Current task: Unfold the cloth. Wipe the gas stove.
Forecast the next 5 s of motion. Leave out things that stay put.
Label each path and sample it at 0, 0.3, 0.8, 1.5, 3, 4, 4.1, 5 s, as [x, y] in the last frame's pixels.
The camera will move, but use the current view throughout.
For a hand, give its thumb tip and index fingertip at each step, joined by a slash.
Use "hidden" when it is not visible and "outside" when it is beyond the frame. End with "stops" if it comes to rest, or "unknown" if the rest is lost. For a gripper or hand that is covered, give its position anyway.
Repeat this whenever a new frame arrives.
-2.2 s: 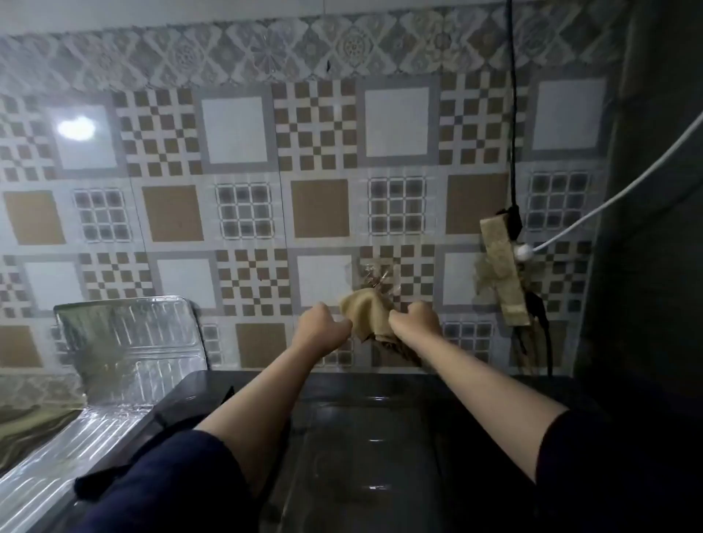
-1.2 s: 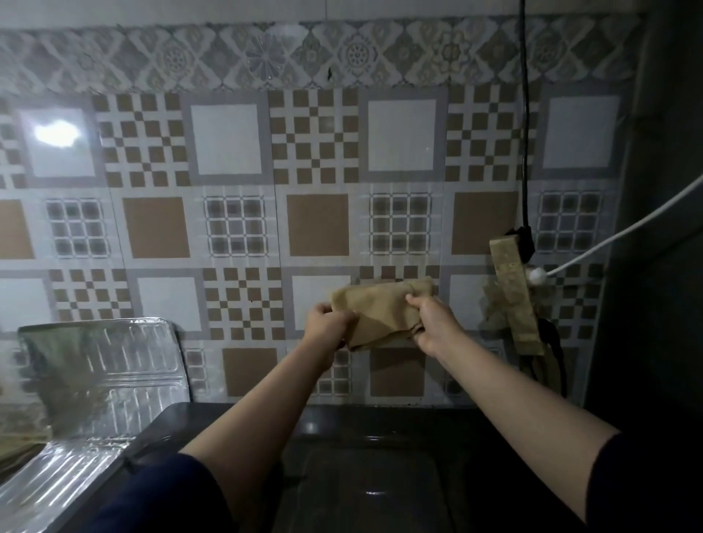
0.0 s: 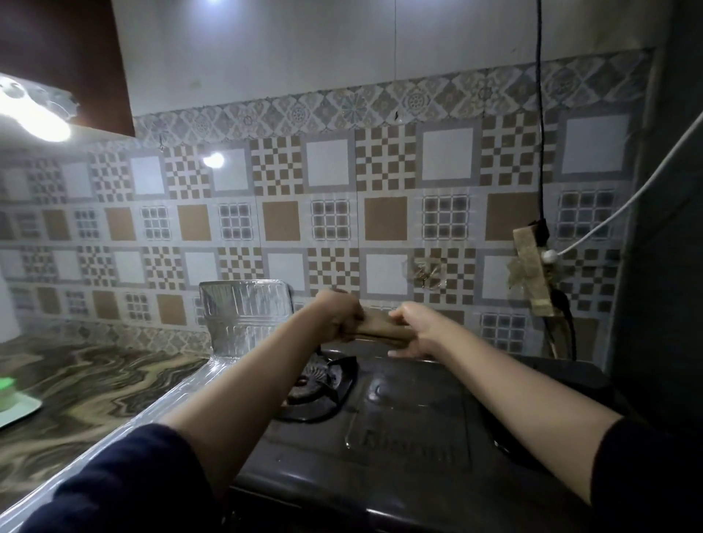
tan cloth: [379, 325] [330, 333] [252, 346] [209, 308] [229, 327] [195, 366] [185, 393] [223, 446]
left hand: [361, 318]/[362, 307] [315, 329]/[309, 324] [229, 323]/[233, 277] [187, 292]/[193, 273] [212, 321]/[200, 319] [226, 448]/[177, 422] [229, 460]/[175, 416] [229, 469]/[172, 422]
right hand: [390, 315]/[384, 321] [336, 315]/[342, 313] [264, 319]/[259, 329] [242, 261]/[224, 283] [254, 320]/[234, 318] [215, 366]/[207, 364] [212, 388]/[201, 386] [252, 443]/[231, 438]

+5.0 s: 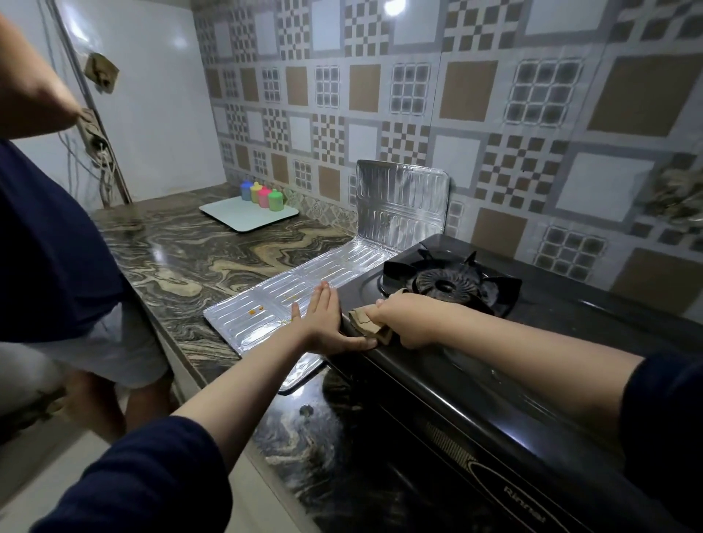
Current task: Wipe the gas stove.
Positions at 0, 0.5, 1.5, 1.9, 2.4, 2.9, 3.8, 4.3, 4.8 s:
tan cloth: [371, 322] [396, 336] [517, 412] [551, 291] [544, 292] [535, 319] [482, 380] [516, 415] [644, 361]
left hand: [374, 344]/[331, 285] [372, 343]/[331, 284] [436, 339]/[390, 302] [450, 344]/[391, 303] [448, 342]/[392, 300] [442, 340]/[393, 300] [429, 337]/[390, 304] [430, 341]/[390, 307] [539, 426]/[510, 341]
right hand: [398, 330]/[378, 317] [425, 344]/[388, 325] [569, 430]/[484, 402] [585, 305]/[566, 296] [553, 302]/[543, 275] [527, 329]/[515, 297] [500, 406]/[457, 355] [561, 444]/[506, 397] [661, 369]/[636, 363]

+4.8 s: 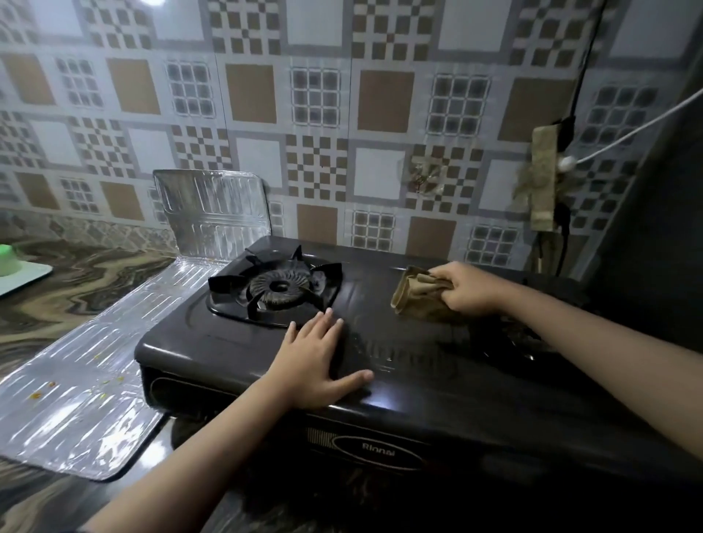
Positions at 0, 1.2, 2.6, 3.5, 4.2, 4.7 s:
tan cloth: [424, 297] [392, 313] [461, 285] [414, 273] [415, 286] [426, 316]
left hand: [373, 375]/[342, 314] [378, 391]/[337, 308] [407, 367]/[367, 300] [414, 315]/[385, 281] [413, 310]/[384, 280] [402, 308]/[385, 283]
right hand: [433, 298]/[420, 300] [387, 329]/[371, 299] [484, 286]/[462, 289] [430, 277]/[427, 277] [423, 294]/[427, 289] [443, 335]/[434, 326]

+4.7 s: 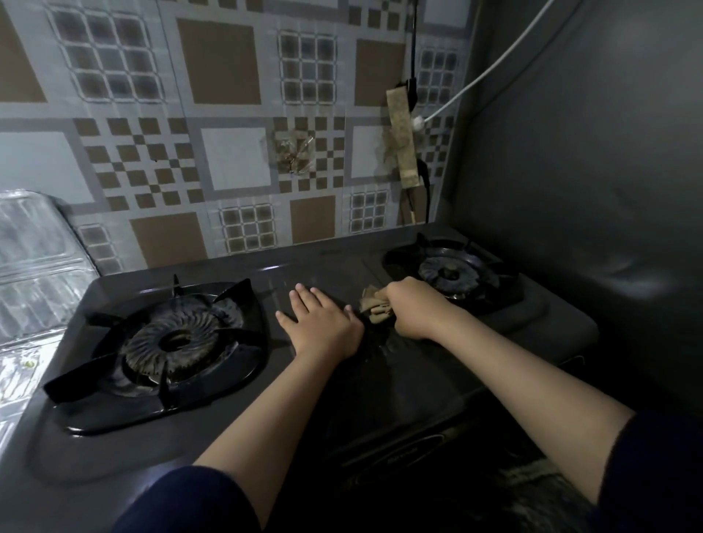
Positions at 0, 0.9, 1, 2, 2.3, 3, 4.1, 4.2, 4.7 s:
tan cloth: [377, 303] [435, 366] [447, 361] [532, 303] [525, 317] [501, 336] [474, 357] [471, 357] [463, 314]
right hand: [404, 316]/[386, 310] [477, 369]/[414, 348] [490, 361]/[428, 352] [529, 309]/[534, 288] [521, 322]/[523, 299] [493, 340]/[491, 313] [474, 370]/[452, 340] [473, 370]/[452, 343] [448, 302]/[473, 311]

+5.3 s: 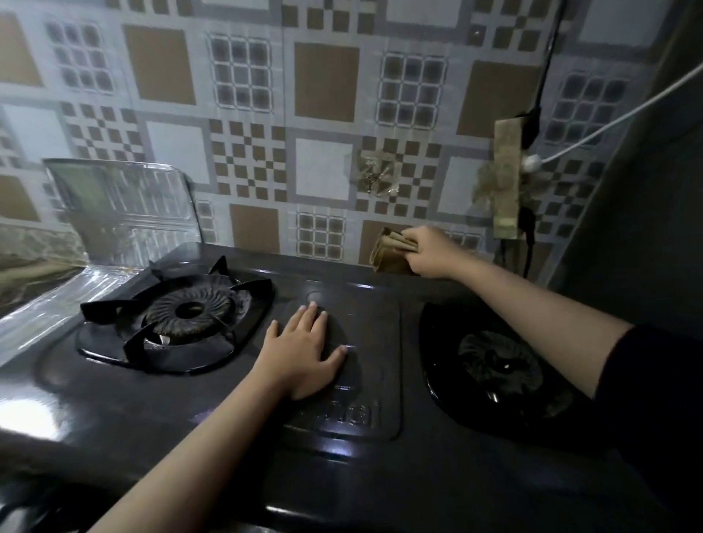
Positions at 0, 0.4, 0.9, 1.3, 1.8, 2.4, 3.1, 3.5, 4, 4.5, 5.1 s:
tan cloth: [393, 253] [356, 278] [404, 285] [443, 290] [472, 290] [487, 292] [521, 306] [543, 316] [574, 331] [597, 365] [595, 382]
right hand: [403, 258]/[397, 261] [390, 280]/[342, 270] [420, 288]/[382, 289] [469, 286]/[423, 294] [497, 285]/[468, 299] [507, 305]/[508, 305] [524, 315]/[530, 306] unknown

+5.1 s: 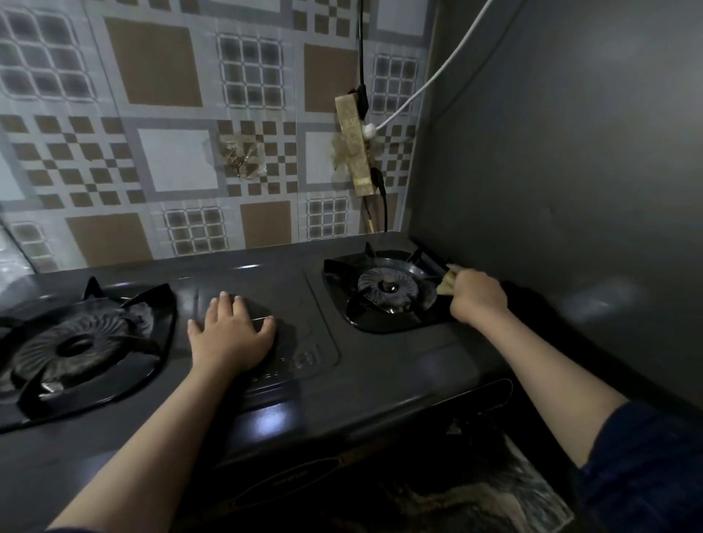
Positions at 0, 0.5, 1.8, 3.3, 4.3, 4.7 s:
tan cloth: [450, 281] [427, 334] [0, 271] [8, 307] [55, 283] [67, 279]
left hand: [270, 314]/[237, 296] [268, 317]/[233, 295] [47, 385]/outside [19, 410]/outside [24, 408]/outside [16, 410]/outside
right hand: [467, 300]/[460, 291] [448, 344]/[442, 332] [39, 257]/outside [40, 288]/[41, 303] [68, 293]/[71, 279] [87, 281]/[79, 280]

